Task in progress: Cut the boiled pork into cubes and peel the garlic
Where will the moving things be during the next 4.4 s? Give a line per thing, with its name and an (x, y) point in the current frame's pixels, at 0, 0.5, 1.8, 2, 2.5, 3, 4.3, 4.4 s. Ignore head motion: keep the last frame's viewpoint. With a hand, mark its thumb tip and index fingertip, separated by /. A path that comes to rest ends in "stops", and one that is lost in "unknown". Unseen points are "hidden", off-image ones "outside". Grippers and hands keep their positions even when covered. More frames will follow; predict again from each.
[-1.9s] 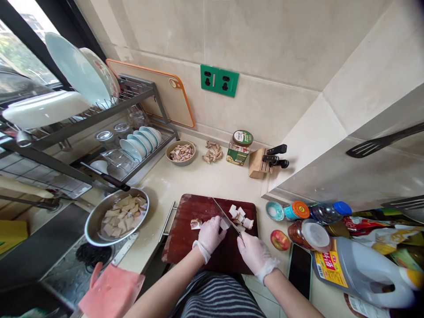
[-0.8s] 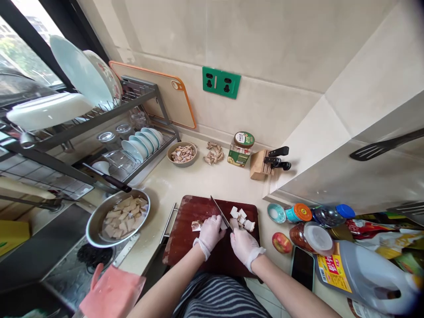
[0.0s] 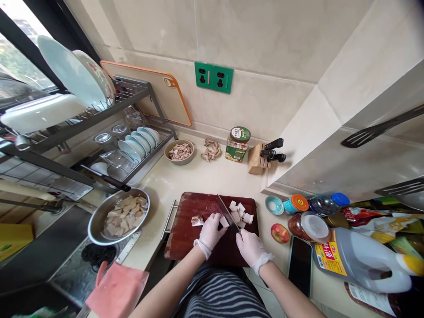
steel cleaver: (229, 215) (232, 215) (222, 206) (226, 210) (227, 212) (226, 212) (221, 206) (221, 207)
right hand: (239, 233)/(239, 240) (243, 236)/(243, 243) (233, 225)/(234, 230) (234, 227)/(234, 232) (236, 233)/(236, 239) (238, 230)/(239, 235) (233, 225)/(234, 231) (234, 227)/(234, 233)

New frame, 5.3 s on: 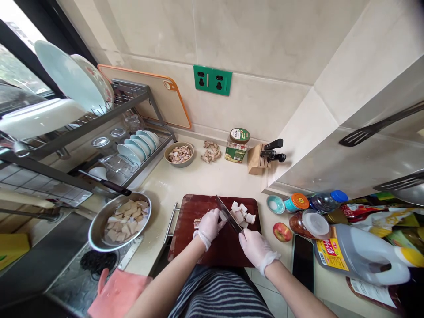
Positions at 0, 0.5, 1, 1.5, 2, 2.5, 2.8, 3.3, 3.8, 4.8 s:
steel cleaver: (229, 216) (224, 211) (225, 212) (229, 212) (230, 216) (225, 211) (224, 208) (225, 210) (228, 212) (230, 216)
boiled pork strip: (223, 217) (223, 217) (224, 216) (224, 217) (224, 218) (224, 216) (224, 215) (224, 214) (222, 214) (214, 234)
left hand: (223, 220)/(219, 217) (223, 220)/(221, 214) (223, 219)/(221, 215) (224, 221)/(219, 216) (224, 221)/(220, 217) (225, 220)/(222, 216) (225, 220)/(224, 214) (223, 219)/(222, 214) (223, 218)/(221, 214) (219, 212)/(217, 215)
right hand: (242, 233)/(243, 241) (239, 229)/(239, 234) (237, 228)/(237, 233) (240, 228)/(241, 235) (244, 233)/(245, 241) (239, 229)/(239, 236) (236, 226)/(236, 231) (236, 228)/(236, 234) (240, 230)/(241, 237) (244, 233)/(245, 241)

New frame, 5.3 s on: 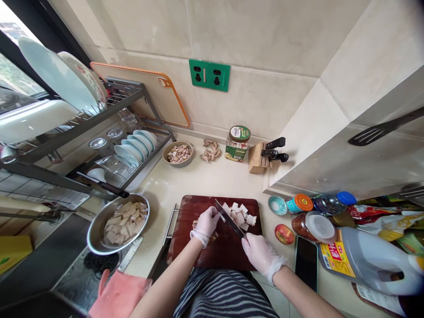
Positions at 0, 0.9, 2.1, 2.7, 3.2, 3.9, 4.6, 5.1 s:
steel cleaver: (229, 219) (230, 220) (229, 216) (227, 216) (226, 214) (222, 209) (226, 217) (227, 220)
left hand: (219, 214)/(217, 217) (218, 214)/(217, 217) (219, 213)/(217, 216) (220, 213)/(218, 214) (221, 214)/(218, 214) (219, 211)/(218, 214) (216, 189)/(218, 186) (215, 192)/(219, 188)
right hand: (245, 238)/(247, 247) (246, 239)/(247, 248) (243, 235)/(243, 243) (241, 234)/(241, 242) (239, 233)/(239, 240) (233, 227)/(234, 233) (236, 230)/(237, 237) (236, 232)/(237, 240)

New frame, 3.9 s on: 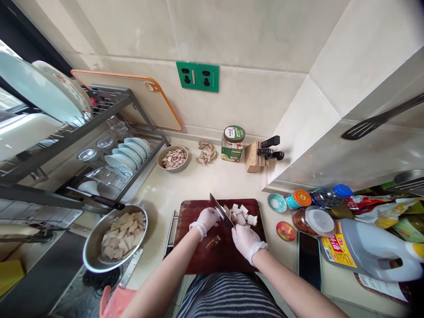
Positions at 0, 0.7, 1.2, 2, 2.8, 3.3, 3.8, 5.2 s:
steel cleaver: (222, 211) (227, 219) (228, 222) (228, 221) (226, 216) (224, 217) (222, 219) (230, 227)
small boiled pork slice: (219, 217) (223, 217) (223, 217) (221, 221) (221, 216) (219, 215) (210, 207) (217, 216)
left hand: (219, 213)/(218, 216) (215, 192)/(216, 188) (214, 195)/(218, 191) (219, 221)/(221, 221) (217, 220)/(222, 219) (216, 222)/(219, 218) (211, 206)/(212, 202) (215, 203)/(220, 203)
right hand: (235, 229)/(236, 234) (238, 232)/(240, 239) (238, 234)/(239, 241) (239, 236)/(241, 243) (237, 232)/(239, 237) unknown

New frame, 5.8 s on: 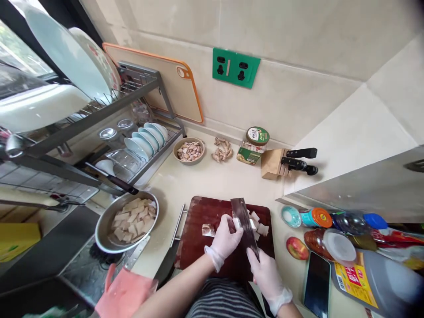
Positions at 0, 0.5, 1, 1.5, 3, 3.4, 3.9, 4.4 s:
steel cleaver: (244, 224) (249, 231) (255, 233) (258, 233) (232, 225) (239, 227) (262, 237) (262, 251)
boiled pork strip: (221, 246) (221, 246) hidden hidden (226, 231) (229, 227) (230, 239) (232, 256)
small boiled pork slice: (237, 223) (239, 231) (244, 239) (244, 236) hidden hidden hidden hidden
left hand: (240, 224)/(234, 224) (243, 229)/(240, 227) (247, 229)/(242, 230) (233, 231)/(237, 233) (228, 229)/(225, 231) (232, 226)/(229, 230) (253, 235)/(255, 236) (255, 240)/(255, 246)
right hand: (251, 248)/(247, 255) (260, 255)/(256, 264) (264, 255)/(265, 267) (271, 254)/(275, 267) (244, 248)/(245, 255) (251, 250)/(250, 259) (280, 267)/(276, 260) (281, 275)/(276, 268)

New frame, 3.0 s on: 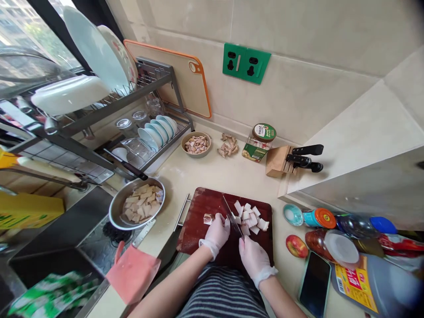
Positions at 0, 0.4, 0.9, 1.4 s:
steel cleaver: (233, 217) (239, 220) (261, 230) (260, 243)
boiled pork strip: (227, 223) (230, 219) (230, 229) (230, 243)
left hand: (228, 220)/(226, 222) (232, 218)/(229, 222) (252, 226)/(254, 227) (254, 231)/(253, 237)
right hand: (243, 239)/(243, 247) (250, 242)/(248, 250) (277, 260)/(274, 253) (278, 267)/(273, 260)

